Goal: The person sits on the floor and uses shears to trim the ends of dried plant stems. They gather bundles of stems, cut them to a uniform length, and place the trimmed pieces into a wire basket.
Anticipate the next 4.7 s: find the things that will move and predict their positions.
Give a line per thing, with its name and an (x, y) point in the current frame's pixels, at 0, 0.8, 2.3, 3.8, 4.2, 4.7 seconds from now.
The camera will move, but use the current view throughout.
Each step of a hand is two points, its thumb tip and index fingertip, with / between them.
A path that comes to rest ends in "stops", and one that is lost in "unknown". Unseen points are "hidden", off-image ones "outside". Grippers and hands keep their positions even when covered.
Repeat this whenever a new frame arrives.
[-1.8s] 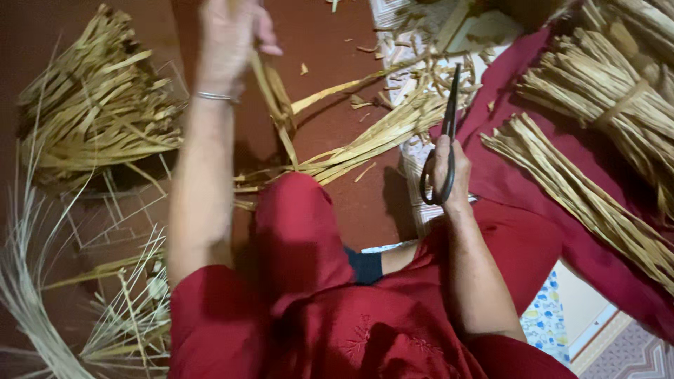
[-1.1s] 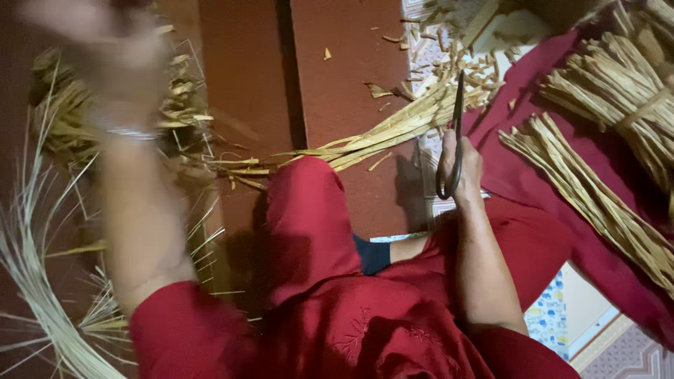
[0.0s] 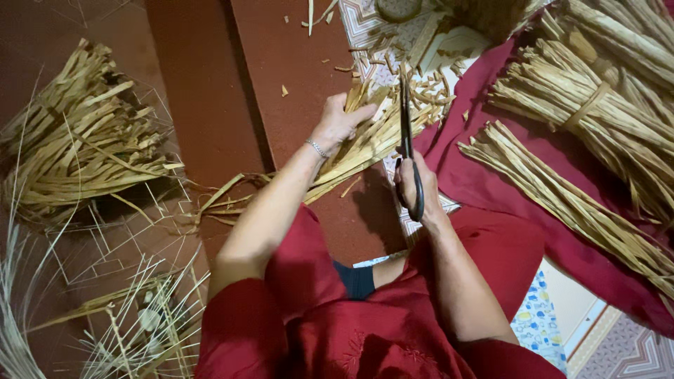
large black shears: (408, 149) (397, 153) (428, 148) (389, 159) (410, 154) (431, 151)
loose bunch of long dried stems: (335, 163) (337, 159) (351, 155) (334, 165) (337, 166) (351, 163)
left hand: (373, 108)/(369, 107) (382, 111)/(374, 115) (377, 116)/(373, 109) (372, 115)/(367, 119) (369, 108)/(367, 105) (389, 126)/(381, 122)
right hand: (407, 158)/(401, 150) (392, 165)/(396, 150) (433, 148)/(412, 151) (389, 168)/(388, 156) (409, 158)/(399, 157) (438, 150)/(416, 153)

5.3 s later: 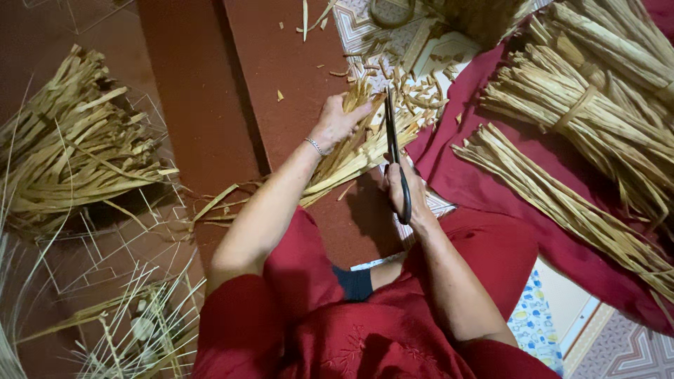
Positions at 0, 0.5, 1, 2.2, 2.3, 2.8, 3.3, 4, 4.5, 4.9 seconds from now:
large black shears: (394, 156) (389, 158) (401, 154) (405, 150) (403, 149) (390, 159) (445, 148) (412, 150) (392, 159) (395, 159)
left hand: (370, 108)/(366, 108) (374, 116)/(368, 122) (375, 115)/(372, 111) (371, 128)/(371, 122) (372, 133)/(371, 126) (376, 122)/(375, 118) (380, 121)/(374, 111) (376, 114)/(372, 106) (373, 126)/(372, 123) (376, 126)/(374, 122)
right hand: (394, 164)/(391, 157) (388, 167)/(388, 157) (400, 161)/(395, 163) (403, 158)/(399, 151) (401, 158)/(399, 149) (386, 168)/(389, 161) (453, 145)/(430, 144) (411, 155)/(403, 163) (392, 168)/(386, 166) (393, 167)/(390, 166)

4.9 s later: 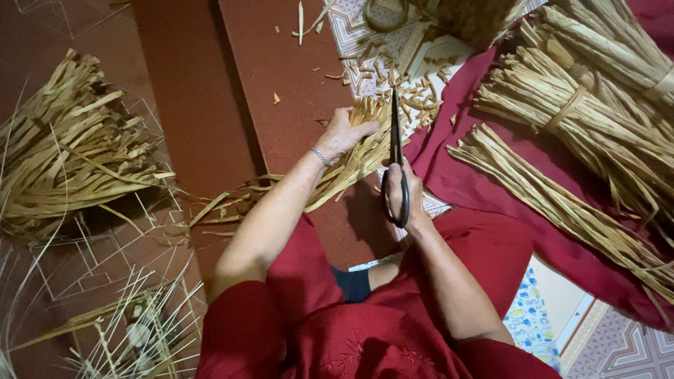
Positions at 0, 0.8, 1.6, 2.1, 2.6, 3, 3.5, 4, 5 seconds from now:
large black shears: (396, 158) (430, 150) (404, 154) (401, 153) (396, 156) (396, 157) (450, 146) (422, 151) (397, 161)
loose bunch of long dried stems: (339, 171) (331, 162) (337, 163) (339, 166) (341, 169) (342, 170) (354, 163) (346, 160) (342, 169)
left hand: (377, 125)/(375, 121) (390, 129)/(382, 123) (371, 116)/(368, 105) (376, 123)/(373, 114) (379, 121)/(378, 115) (381, 123)/(381, 118) (395, 124)/(391, 106) (386, 115)/(382, 112) (378, 118)/(376, 113)
right hand: (395, 165)/(391, 164) (437, 149)/(414, 152) (399, 163)/(400, 149) (399, 162)/(398, 148) (394, 166)/(394, 154) (396, 167)/(394, 158) (464, 147)/(434, 145) (424, 151)/(410, 157) (402, 167)/(385, 164)

